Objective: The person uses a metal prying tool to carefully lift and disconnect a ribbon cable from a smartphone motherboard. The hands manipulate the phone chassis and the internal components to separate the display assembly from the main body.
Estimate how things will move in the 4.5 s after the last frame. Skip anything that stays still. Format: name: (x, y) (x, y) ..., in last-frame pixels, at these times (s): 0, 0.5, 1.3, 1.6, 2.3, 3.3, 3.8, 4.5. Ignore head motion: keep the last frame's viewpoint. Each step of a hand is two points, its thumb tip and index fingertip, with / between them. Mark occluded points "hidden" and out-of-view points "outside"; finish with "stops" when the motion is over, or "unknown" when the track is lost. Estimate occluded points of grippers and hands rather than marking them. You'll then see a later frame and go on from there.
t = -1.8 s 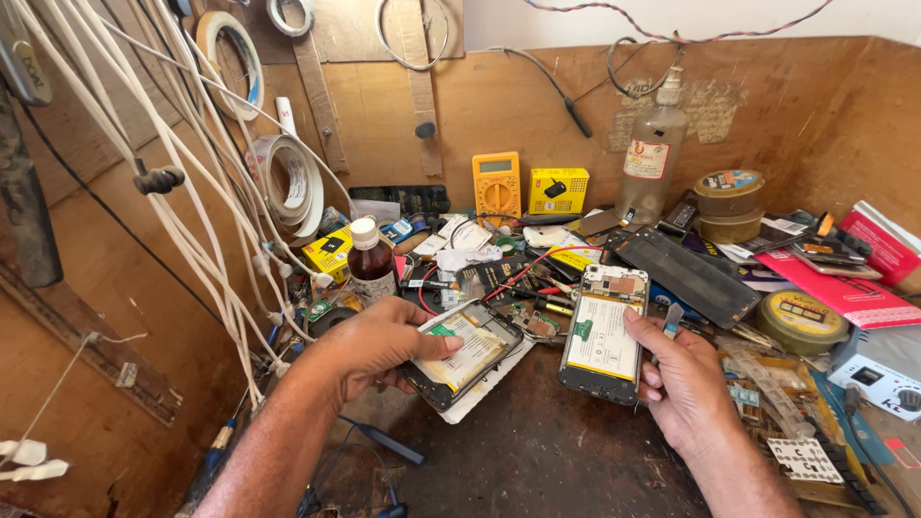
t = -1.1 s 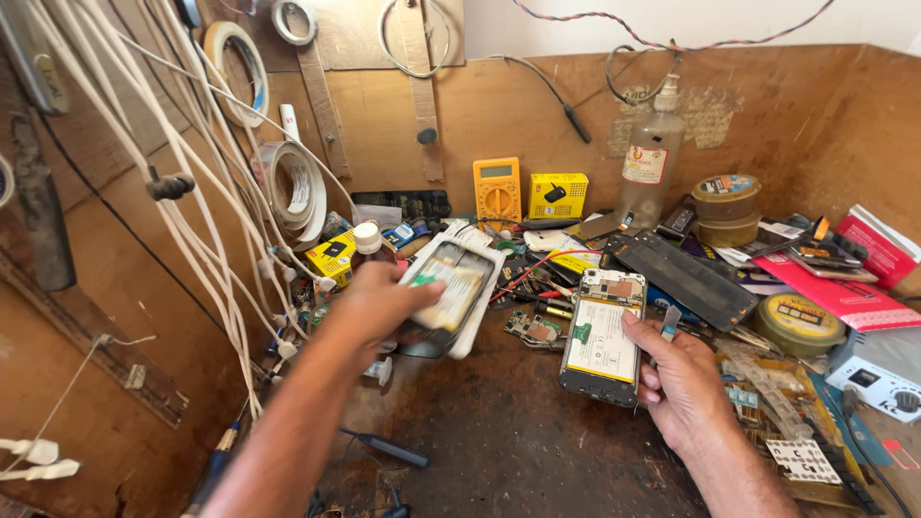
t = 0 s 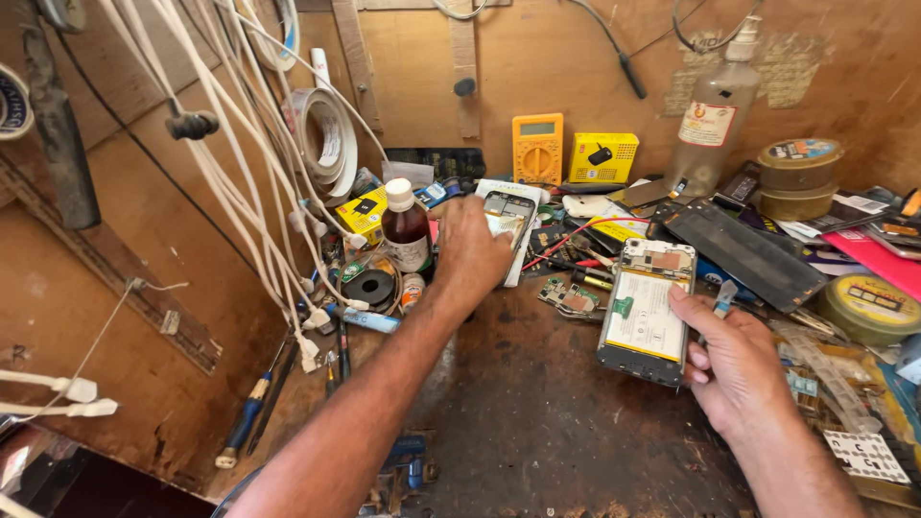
opened smartphone with motherboard and battery: (649, 311) (636, 303) (519, 291) (491, 303) (527, 353) stops
metal prying tool with blue grip: (724, 298) (709, 295) (672, 308) (615, 302) (626, 294) (652, 290) stops
left hand: (506, 234)/(480, 205) (657, 373)/(587, 275) (519, 351)/(457, 253) (489, 363)/(436, 259) (498, 412)/(504, 293) (505, 404)/(481, 291) (512, 398)/(486, 295) (535, 392)/(503, 314)
right hand: (681, 297)/(684, 306) (664, 300)/(672, 306) (624, 310)/(628, 299) (573, 333)/(603, 286) (595, 301)/(626, 282) (624, 279)/(641, 271) (621, 283)/(635, 271) (636, 287)/(653, 278)

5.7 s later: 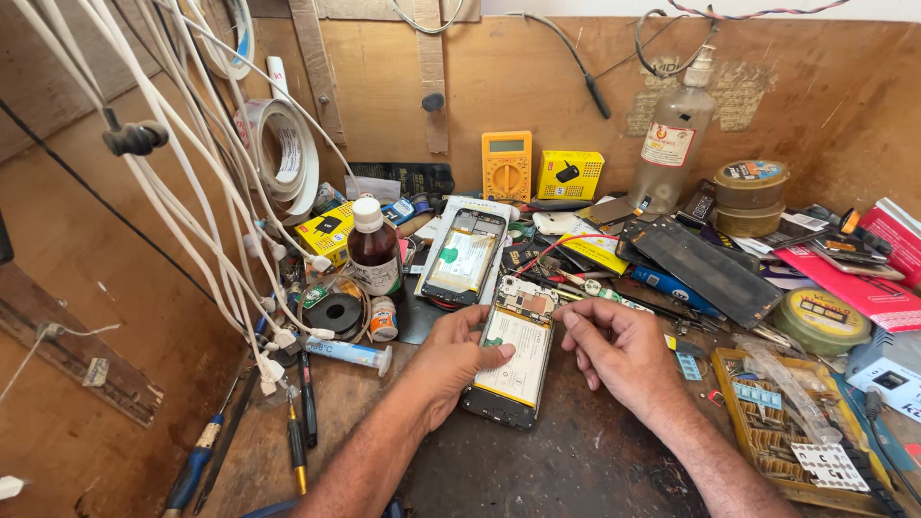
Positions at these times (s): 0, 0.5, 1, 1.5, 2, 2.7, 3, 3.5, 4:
metal prying tool with blue grip: (568, 315) (563, 313) (562, 306) (558, 310) (554, 302) (576, 319) stops
right hand: (570, 320)/(559, 320) (561, 318)/(552, 319) (560, 315)/(552, 323) (555, 320)/(553, 317) (555, 304)/(554, 314) (547, 312)/(548, 308) (542, 307)/(543, 305) (546, 314)/(541, 312) (544, 309)/(541, 303)

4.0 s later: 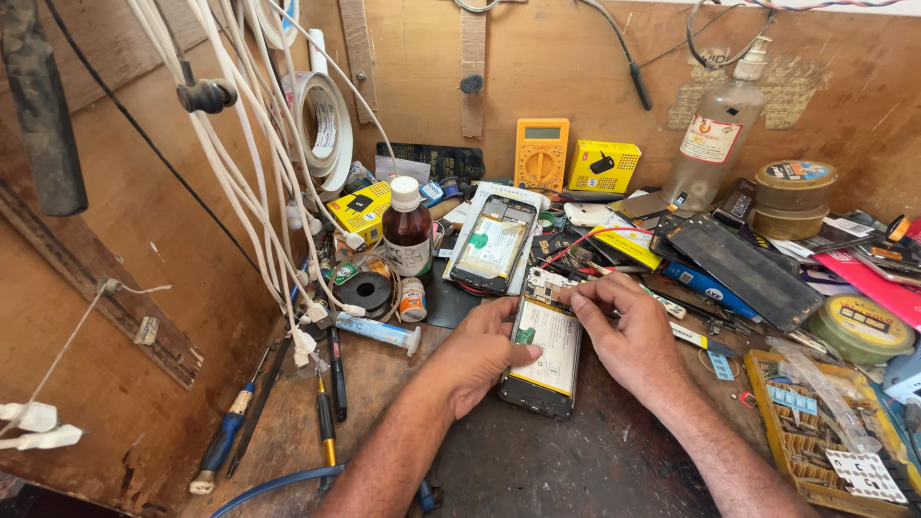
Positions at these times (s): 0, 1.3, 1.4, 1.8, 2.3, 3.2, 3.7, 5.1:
opened smartphone with motherboard and battery: (545, 342) (545, 342) (547, 341) (544, 341) (543, 343) (548, 328) (511, 296) (541, 319)
metal prying tool with blue grip: (607, 312) (606, 309) (609, 307) (587, 305) (586, 304) (648, 302) (658, 313) (654, 320)
left hand: (542, 350)/(546, 305) (537, 355)/(547, 304) (539, 354)/(548, 303) (537, 354)/(548, 303) (541, 352)/(549, 303) (538, 335)/(548, 294) (482, 248)/(561, 269) (554, 304)/(561, 286)
right hand: (577, 301)/(573, 295) (572, 295)/(566, 293) (581, 297)/(569, 299) (562, 297)/(558, 289) (567, 294)/(562, 296) (624, 282)/(620, 276) (625, 282)/(622, 280) (619, 287)/(617, 289)

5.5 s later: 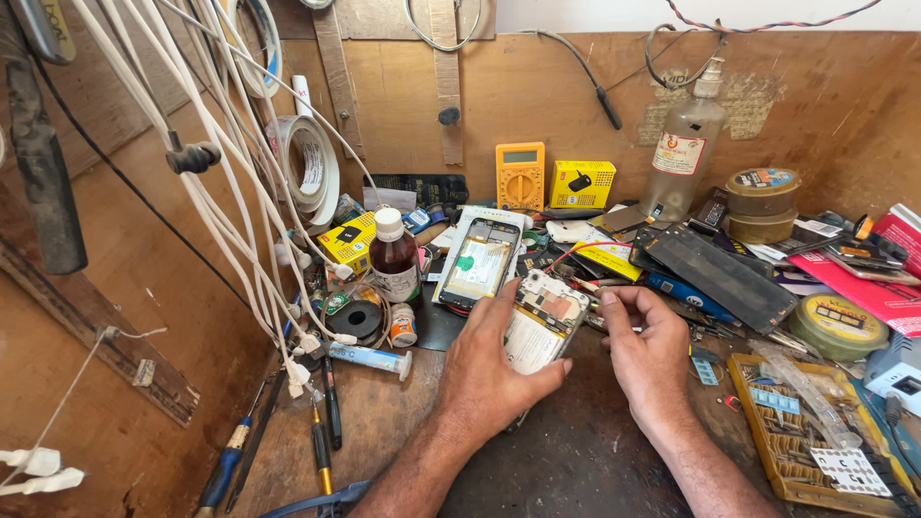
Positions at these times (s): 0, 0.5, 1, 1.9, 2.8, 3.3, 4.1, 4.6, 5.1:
metal prying tool with blue grip: (633, 325) (628, 321) (620, 322) (626, 304) stops
slim yellow-green screwdriver: (588, 298) (588, 298) (588, 298) (588, 298) (622, 265) (624, 275) (603, 293) stops
left hand: (562, 369)/(506, 278) (559, 372)/(498, 281) (560, 372)/(500, 279) (559, 388)/(534, 293) (553, 386)/(517, 284) (553, 387)/(520, 301) (552, 387)/(519, 306) stops
right hand: (607, 295)/(602, 298) (601, 294)/(589, 289) (584, 298)/(579, 293) (629, 308)/(625, 300) (623, 277)/(632, 267) (614, 305)/(657, 235) (598, 321)/(630, 262) (601, 326)/(621, 266) (594, 327)/(620, 268)

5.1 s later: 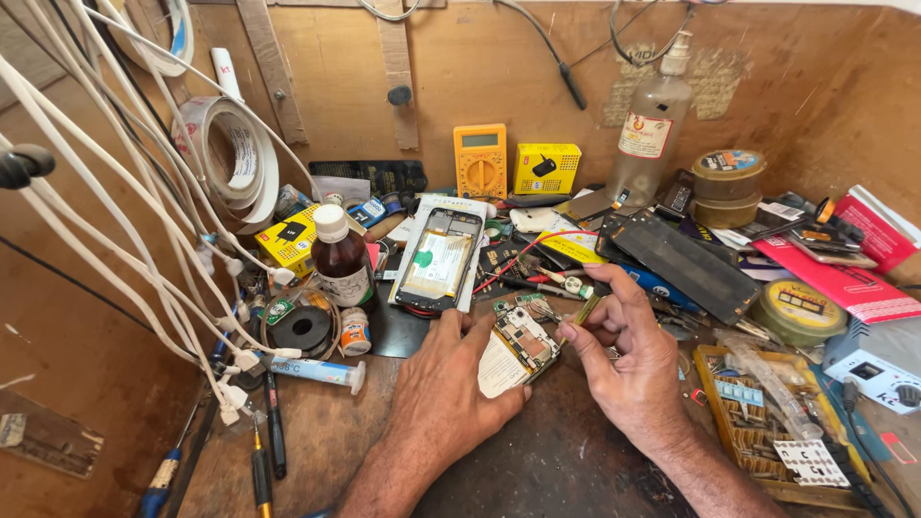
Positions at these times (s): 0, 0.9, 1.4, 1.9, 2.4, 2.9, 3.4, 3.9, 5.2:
opened smartphone with motherboard and battery: (504, 360) (506, 362) (496, 350) (471, 333) (493, 362) (503, 371) (503, 372) (502, 369) (502, 363)
slim yellow-green screwdriver: (584, 312) (582, 320) (636, 285) (548, 331) (597, 320) (664, 303) (594, 309) (572, 313) (562, 302)
left hand: (522, 398)/(488, 315) (523, 403)/(488, 316) (516, 383)/(480, 301) (496, 345)/(445, 292) (516, 397)/(480, 306) (519, 409)/(492, 314) (521, 407)/(494, 315) (520, 404)/(490, 315) (519, 396)/(487, 318)
right hand: (566, 329)/(592, 265) (562, 339)/(589, 277) (611, 303)/(667, 237) (545, 357)/(552, 330) (584, 339)/(602, 329) (670, 277)/(655, 266) (586, 314)/(617, 263) (562, 322)/(586, 268) (568, 290)/(573, 239)

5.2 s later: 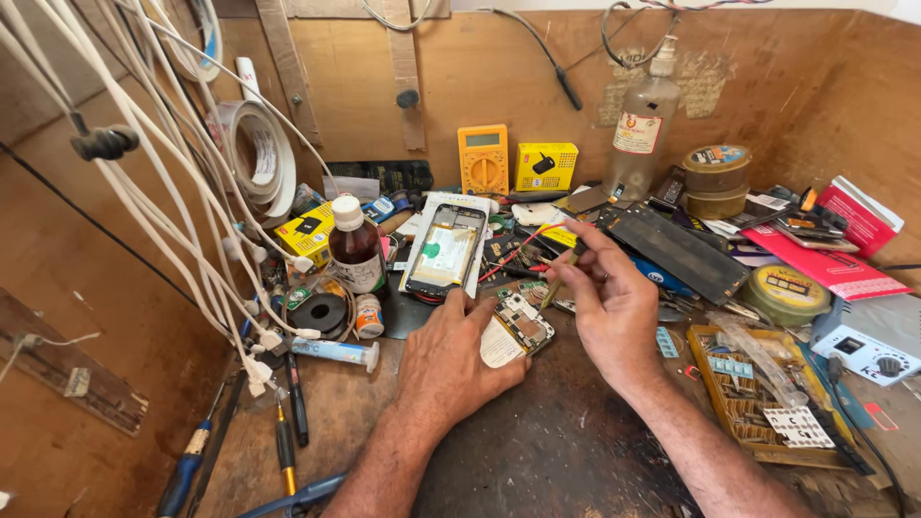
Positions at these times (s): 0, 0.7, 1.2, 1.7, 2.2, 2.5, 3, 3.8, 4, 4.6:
slim yellow-green screwdriver: (558, 281) (560, 278) (557, 274) (561, 274) (581, 293) (581, 294) (571, 298) (568, 296) (570, 303) (566, 306)
right hand: (564, 269)/(568, 224) (566, 268)/(570, 226) (552, 278)/(572, 221) (559, 281)/(574, 218) (582, 297)/(604, 241) (582, 300)/(602, 245) (559, 306)/(582, 251) (568, 302)/(584, 248) (573, 286)/(582, 248) (563, 292)/(576, 242)

